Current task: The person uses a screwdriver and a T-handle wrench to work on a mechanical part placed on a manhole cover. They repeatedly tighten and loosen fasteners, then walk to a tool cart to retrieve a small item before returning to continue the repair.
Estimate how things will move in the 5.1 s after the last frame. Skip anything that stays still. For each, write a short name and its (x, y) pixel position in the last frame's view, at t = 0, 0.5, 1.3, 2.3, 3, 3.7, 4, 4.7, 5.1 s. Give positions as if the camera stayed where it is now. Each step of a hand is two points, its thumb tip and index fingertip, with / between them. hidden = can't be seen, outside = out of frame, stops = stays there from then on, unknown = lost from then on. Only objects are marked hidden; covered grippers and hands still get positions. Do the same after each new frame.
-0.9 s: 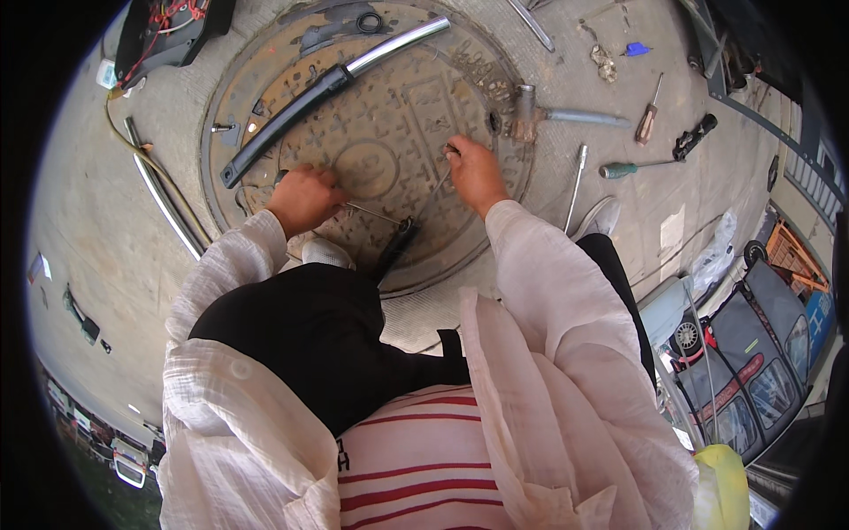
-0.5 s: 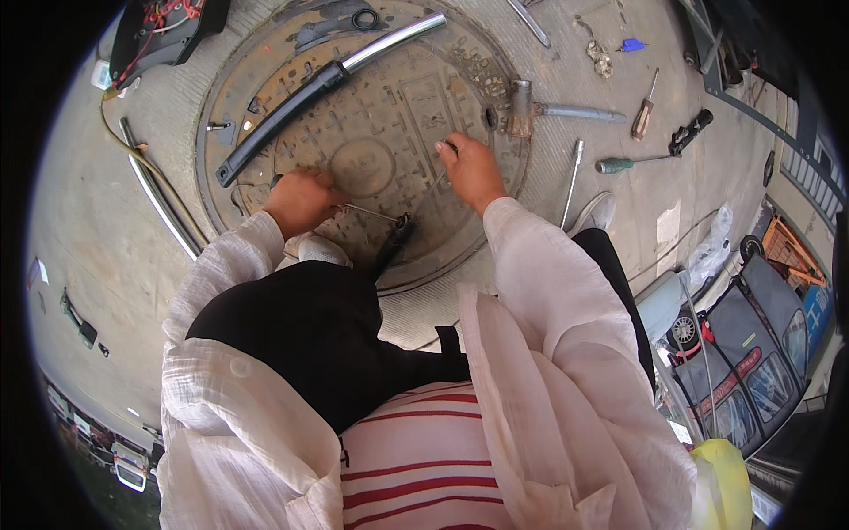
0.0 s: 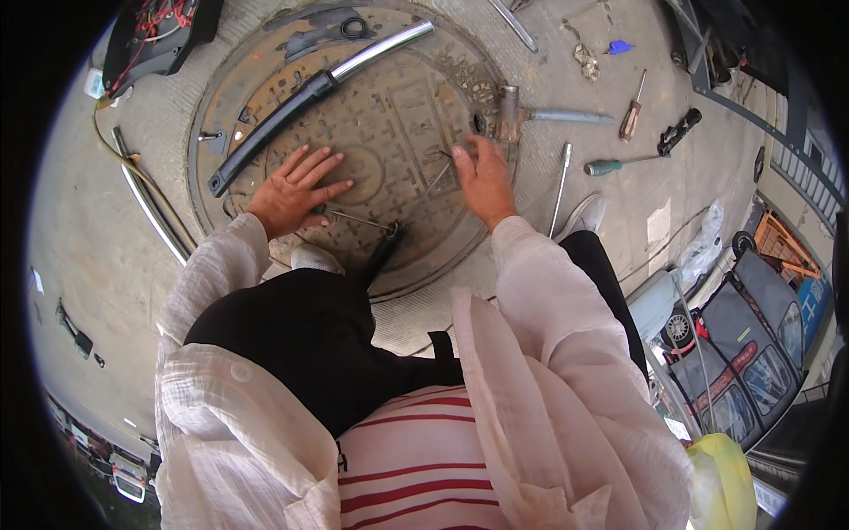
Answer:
steel T-handle socket wrench: (558, 199) (562, 199) (291, 53) (292, 93) (365, 128) (526, 234) (538, 241) (535, 250) (541, 249)
left hand: (326, 225)/(350, 183) (325, 226)/(346, 182) (339, 185)/(351, 146) (346, 195)/(363, 160) (341, 216)/(356, 158) (337, 218)/(353, 159) unknown
right hand: (461, 156)/(475, 148) (553, 222)/(550, 221) (380, 109)/(384, 103) (364, 136)/(366, 126) (411, 154)/(412, 135) (530, 237)/(527, 208) (551, 263)/(551, 234) (510, 273)/(510, 236) (588, 319)/(589, 315)

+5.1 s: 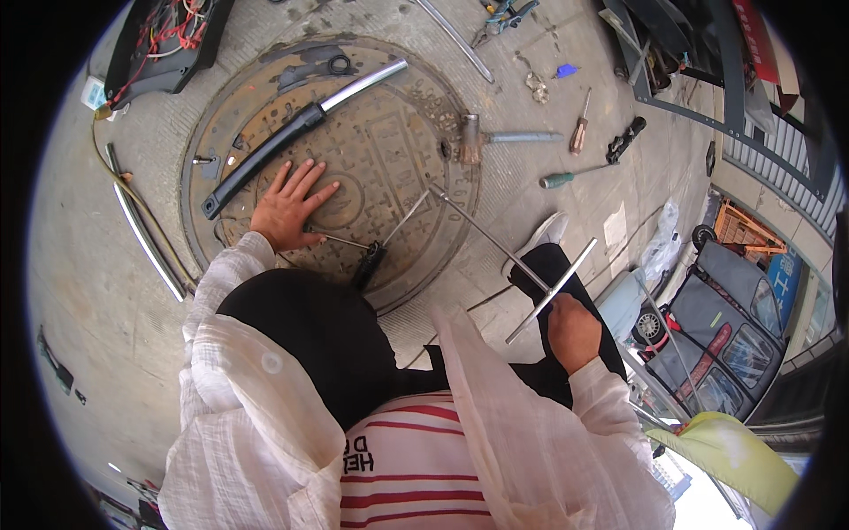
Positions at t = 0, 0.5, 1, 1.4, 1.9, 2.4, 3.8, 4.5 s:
steel T-handle socket wrench: (507, 253) (499, 246) (497, 246) (480, 243) (479, 243) (477, 240) (505, 231) (475, 223)
green-handled screwdriver: (328, 237) (324, 237) (324, 238) (321, 234) (323, 234) (323, 236) (323, 234) (305, 232)
left hand: (322, 239)/(337, 182) (318, 239)/(335, 182) (316, 241)/(333, 183) (313, 240)/(332, 183) (313, 243)/(332, 184) (316, 243)/(332, 181) (318, 240)/(336, 178) (271, 231)/(278, 224)
right hand: (557, 309)/(557, 306) (507, 267)/(523, 270) (511, 266)/(523, 269) (490, 247)/(495, 248) (491, 252)/(491, 248) (487, 254)/(491, 246) (523, 243)/(521, 237) (494, 237)/(494, 234)

